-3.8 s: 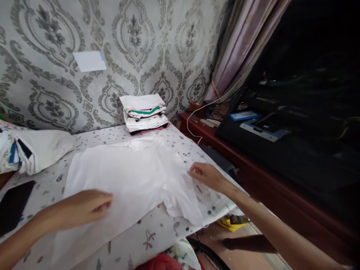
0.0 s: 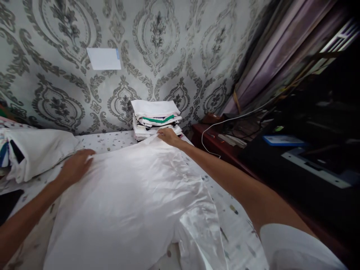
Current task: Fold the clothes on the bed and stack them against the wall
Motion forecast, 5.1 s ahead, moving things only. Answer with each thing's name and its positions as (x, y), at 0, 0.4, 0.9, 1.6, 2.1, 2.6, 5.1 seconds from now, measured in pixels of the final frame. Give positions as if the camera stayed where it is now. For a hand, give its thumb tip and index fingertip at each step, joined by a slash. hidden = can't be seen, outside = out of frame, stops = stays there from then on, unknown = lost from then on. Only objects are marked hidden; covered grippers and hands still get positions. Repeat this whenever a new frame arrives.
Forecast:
white T-shirt: (132, 202) (139, 199) (150, 202) (145, 202) (138, 207) (134, 219) (135, 216)
left hand: (94, 159)/(97, 157) (170, 162)/(170, 156) (160, 163)/(160, 156) (87, 161)/(92, 155) (79, 165)/(82, 165) (77, 185)/(80, 186) (164, 184)/(168, 185)
right hand: (159, 134)/(157, 136) (157, 133)/(155, 136) (160, 137)/(159, 140) (161, 141)/(158, 142) (164, 143)/(161, 145) (171, 167)/(170, 170) (173, 146)/(175, 144)

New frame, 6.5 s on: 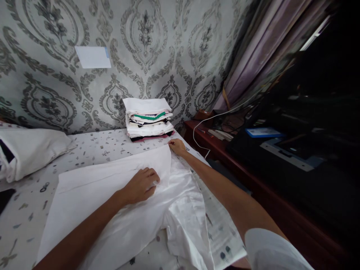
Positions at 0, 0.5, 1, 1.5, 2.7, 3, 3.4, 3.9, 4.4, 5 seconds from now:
white T-shirt: (129, 210) (130, 210) (132, 206) (136, 205) (135, 209) (133, 210) (138, 205) (135, 206) (130, 205) (130, 208)
left hand: (153, 186)/(158, 185) (158, 185)/(161, 179) (165, 170)/(164, 173) (164, 157)/(164, 158) (171, 161)/(171, 162) (168, 168)/(168, 164) (125, 181)/(128, 179) (108, 199)/(116, 188) (113, 179)/(112, 180) (61, 200)/(46, 184)
right hand: (170, 145)/(167, 145) (169, 145)/(168, 144) (169, 145)/(168, 144) (170, 144)/(168, 144) (172, 145)/(166, 145) (164, 148)/(158, 144) (157, 157)/(155, 152) (109, 176)/(108, 177) (107, 172)/(105, 173) (105, 183)/(99, 184)

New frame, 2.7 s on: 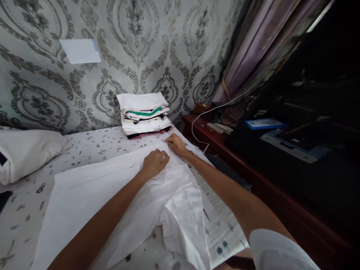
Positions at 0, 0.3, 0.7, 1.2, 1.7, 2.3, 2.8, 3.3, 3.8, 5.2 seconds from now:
white T-shirt: (132, 206) (130, 207) (135, 202) (131, 204) (127, 203) (126, 205) (126, 203) (125, 202) (126, 207) (113, 204)
left hand: (167, 157)/(167, 158) (164, 165)/(165, 160) (119, 179)/(123, 177) (103, 198)/(111, 187) (108, 178)/(109, 179) (57, 200)/(42, 185) (88, 178)/(87, 167) (69, 183)/(65, 173) (106, 177)/(105, 165) (38, 255)/(40, 260)
right hand: (170, 141)/(164, 141) (161, 144)/(155, 140) (153, 154)/(152, 148) (105, 175)/(105, 176) (102, 171)/(100, 172) (100, 182)/(94, 184) (117, 171)/(117, 160) (149, 162)/(149, 154) (146, 171)/(143, 162) (186, 183)/(185, 181)

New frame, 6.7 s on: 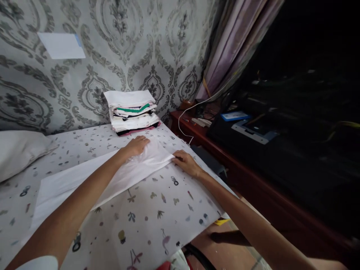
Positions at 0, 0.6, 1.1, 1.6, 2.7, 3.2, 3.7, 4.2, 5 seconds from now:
left hand: (144, 146)/(149, 145) (142, 143)/(137, 144) (132, 147)/(131, 147) (129, 148)/(127, 150) (133, 155)/(127, 152) (133, 155)/(127, 152) (123, 161)/(119, 162) (122, 172)/(115, 176) (120, 173)/(118, 172)
right hand: (171, 158)/(171, 162) (171, 155)/(170, 158) (171, 156)/(169, 155) (174, 154)/(169, 151) (176, 159)/(175, 159) (176, 158)/(175, 160) (174, 159)/(175, 161) (176, 160)/(176, 160) (178, 160)/(178, 162)

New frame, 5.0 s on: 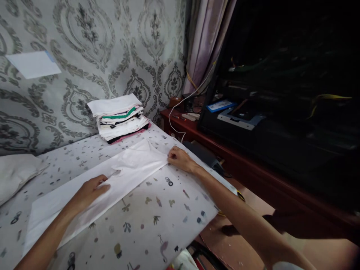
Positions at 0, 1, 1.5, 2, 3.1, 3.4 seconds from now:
white T-shirt: (108, 185) (107, 184) (107, 184) (107, 185) (94, 195) (93, 196)
left hand: (111, 183)/(110, 183) (39, 230)/(37, 233) (30, 251)/(43, 235) (33, 250)/(41, 240) (129, 182)/(127, 167) (129, 182)/(128, 168)
right hand: (170, 159)/(170, 161) (162, 159)/(166, 161) (166, 160)/(169, 162) (168, 161)/(169, 163) (128, 164)/(127, 156) (130, 164)/(130, 155)

